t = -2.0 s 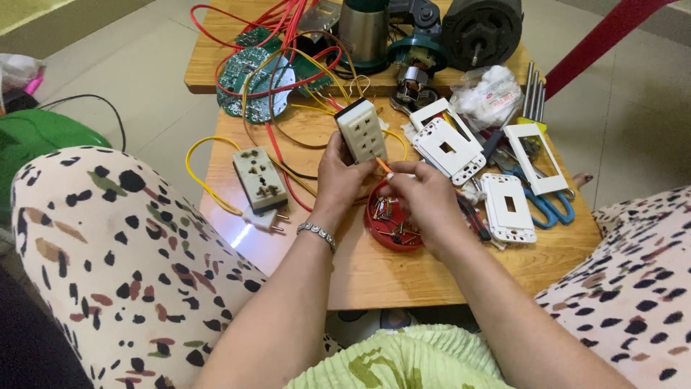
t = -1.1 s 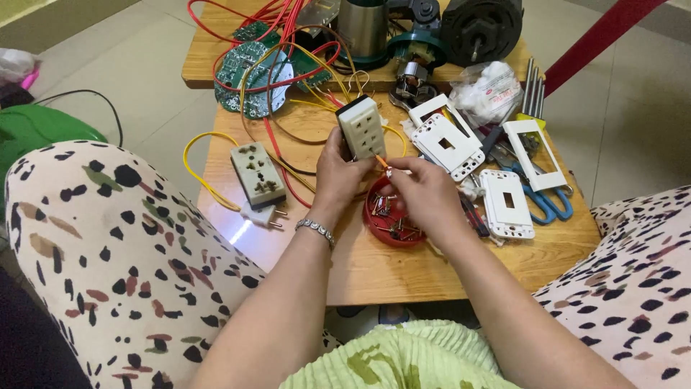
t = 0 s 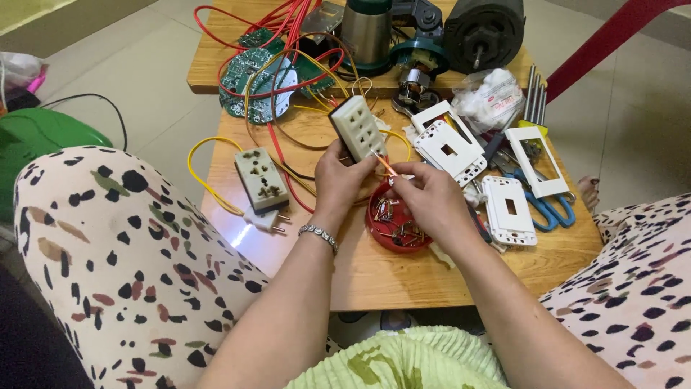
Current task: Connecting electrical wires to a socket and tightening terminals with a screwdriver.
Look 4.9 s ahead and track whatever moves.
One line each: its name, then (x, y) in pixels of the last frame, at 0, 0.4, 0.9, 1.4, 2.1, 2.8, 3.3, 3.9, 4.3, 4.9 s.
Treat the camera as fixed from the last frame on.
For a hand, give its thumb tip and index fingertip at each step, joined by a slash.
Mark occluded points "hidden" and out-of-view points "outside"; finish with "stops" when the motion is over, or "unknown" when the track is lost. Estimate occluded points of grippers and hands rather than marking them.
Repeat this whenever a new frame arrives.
white three-outlet socket with black base: (357, 129) (360, 128) (367, 127) (372, 129) (374, 133) (372, 134) (367, 134) (375, 138) stops
orange screwdriver: (389, 169) (397, 166) (409, 165) (406, 171) (400, 169) (398, 175) (387, 164) (394, 167) (397, 166) (399, 173)
right hand: (396, 185)/(393, 172) (404, 181)/(401, 166) (415, 183)/(413, 162) (411, 183)/(407, 169) (412, 182)/(406, 175) (407, 182)/(407, 185) (402, 180)/(393, 165) (414, 188)/(403, 172) (408, 189)/(397, 169) (406, 180)/(403, 169)

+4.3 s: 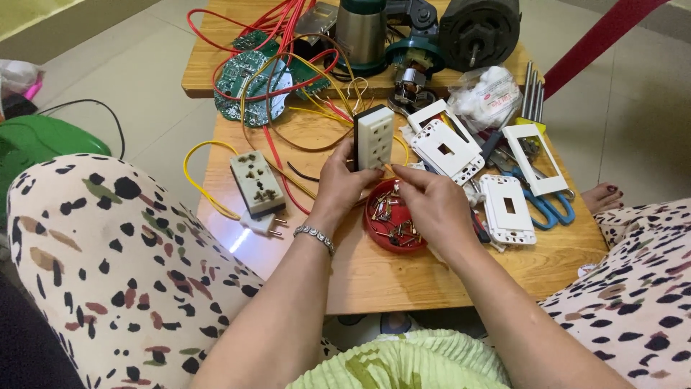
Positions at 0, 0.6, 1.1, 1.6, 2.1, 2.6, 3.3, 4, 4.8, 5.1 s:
white three-outlet socket with black base: (374, 138) (374, 137) (343, 115) (375, 117) (471, 129) (452, 129) (422, 130) (350, 116) (291, 132) (313, 142)
orange screwdriver: (392, 169) (395, 175) (428, 151) (418, 227) stops
yellow two-core wire: (406, 149) (406, 149) (406, 146) (413, 149) (419, 152) (415, 157) (391, 171) (396, 166) (405, 142) (397, 191)
left hand: (379, 174)/(368, 150) (381, 175)/(369, 149) (367, 136)/(342, 124) (398, 147)/(375, 123) (385, 153)/(381, 141) (425, 174)/(423, 164) (437, 161)/(402, 116) (343, 99)/(385, 105) (286, 115)/(308, 131) (344, 125)/(349, 140)
right hand: (406, 190)/(395, 171) (404, 181)/(401, 170) (432, 167)/(429, 140) (426, 141)/(430, 131) (486, 126)/(454, 136) (484, 128)/(444, 140) (463, 141)/(433, 126) (399, 189)/(391, 170) (439, 147)/(438, 146) (443, 158)/(413, 124)

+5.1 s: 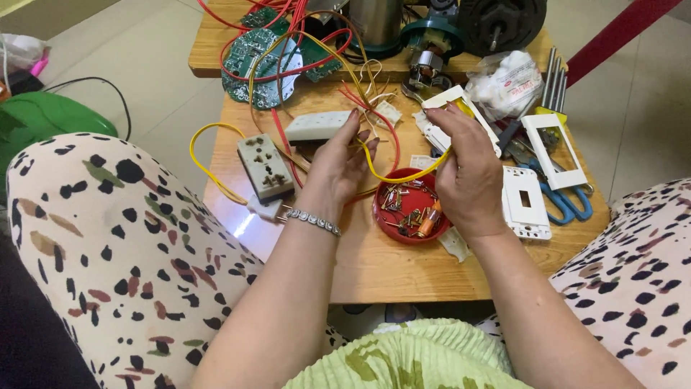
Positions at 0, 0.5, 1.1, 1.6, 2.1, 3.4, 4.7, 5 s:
white three-outlet socket with black base: (321, 126) (306, 110) (308, 126) stops
yellow two-core wire: (408, 178) (422, 163) (420, 159) (416, 164) (443, 152) (423, 162) (404, 161) (406, 157)
left hand: (352, 111)/(357, 127) (342, 125)/(330, 128) (389, 134)/(389, 159) (420, 139)/(417, 141) (407, 160)/(407, 154) (422, 109)/(421, 103) (408, 114)/(405, 115) (406, 114)/(407, 118)
right hand: (456, 146)/(425, 110) (462, 151)/(441, 126) (449, 153)/(425, 132) (444, 156)/(419, 127) (494, 124)/(505, 109) (453, 126)/(446, 130) (432, 139)/(429, 136) (424, 143)/(420, 138)

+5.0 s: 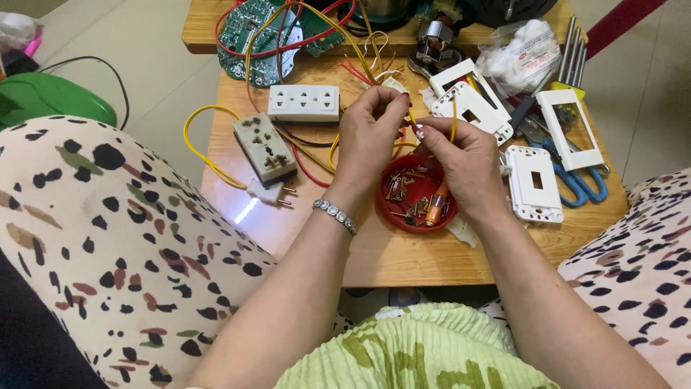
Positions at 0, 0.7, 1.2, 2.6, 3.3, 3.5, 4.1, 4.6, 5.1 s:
yellow two-core wire: (406, 145) (406, 145) (407, 146) (425, 161) (424, 163) (426, 166) (418, 173) (409, 186) (406, 189)
left hand: (405, 100)/(407, 104) (406, 105)/(402, 110) (408, 107)/(405, 112) (406, 182)/(405, 175) (408, 187)/(403, 177) (412, 181)/(406, 173) (381, 127)/(383, 125) stops
right hand: (424, 130)/(420, 124) (422, 137)/(418, 127) (426, 135)/(418, 131) (462, 125)/(452, 114) (446, 133)/(447, 128) (449, 134)/(448, 129) (453, 141)/(452, 138) (434, 149)/(433, 148) (424, 151)/(422, 154)

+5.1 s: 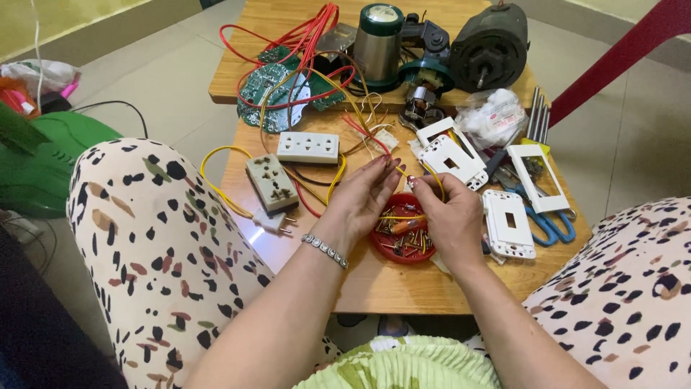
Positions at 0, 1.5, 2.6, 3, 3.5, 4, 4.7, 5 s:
yellow two-core wire: (402, 217) (404, 218) (404, 219) (404, 219) (403, 219) (403, 219) (398, 189) (373, 187)
left hand: (380, 160)/(380, 159) (385, 159)/(385, 155) (388, 157)/(390, 150) (391, 159)/(390, 149) (392, 154)/(391, 146) (393, 156)/(391, 158) (362, 136)/(363, 138) (363, 145)/(362, 138)
right hand: (417, 184)/(416, 187) (419, 185)/(417, 188) (419, 185)/(418, 187) (418, 185)/(418, 185) (413, 185)/(414, 185) (415, 183)/(415, 184) (413, 198)/(412, 159) (431, 198)/(420, 185)

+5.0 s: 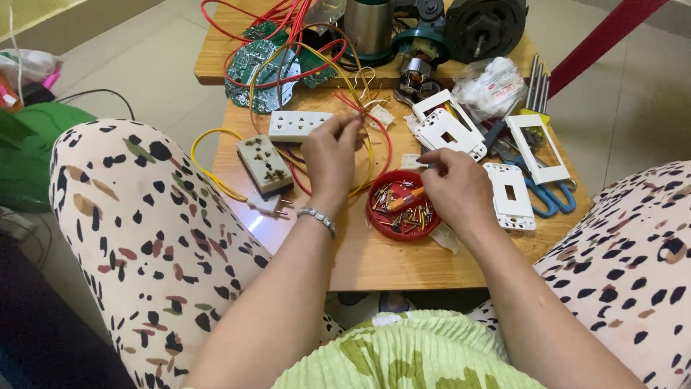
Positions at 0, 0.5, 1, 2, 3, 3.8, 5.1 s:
orange screwdriver: (407, 199) (409, 198) (413, 152) (403, 161) (405, 159) (417, 166) (415, 167)
yellow two-core wire: (370, 168) (374, 164) (367, 186) (361, 190) stops
left hand: (358, 123)/(358, 117) (359, 126)/(363, 121) (371, 141)/(371, 141) (370, 144)/(368, 147) (371, 146)/(370, 147) (370, 150)/(370, 150) (375, 149)/(374, 151)
right hand: (431, 175)/(419, 163) (400, 193)/(417, 192) (416, 174)/(430, 122) (424, 170)/(419, 161) (429, 170)/(422, 162) (425, 178)/(427, 168) (425, 178)/(426, 169)

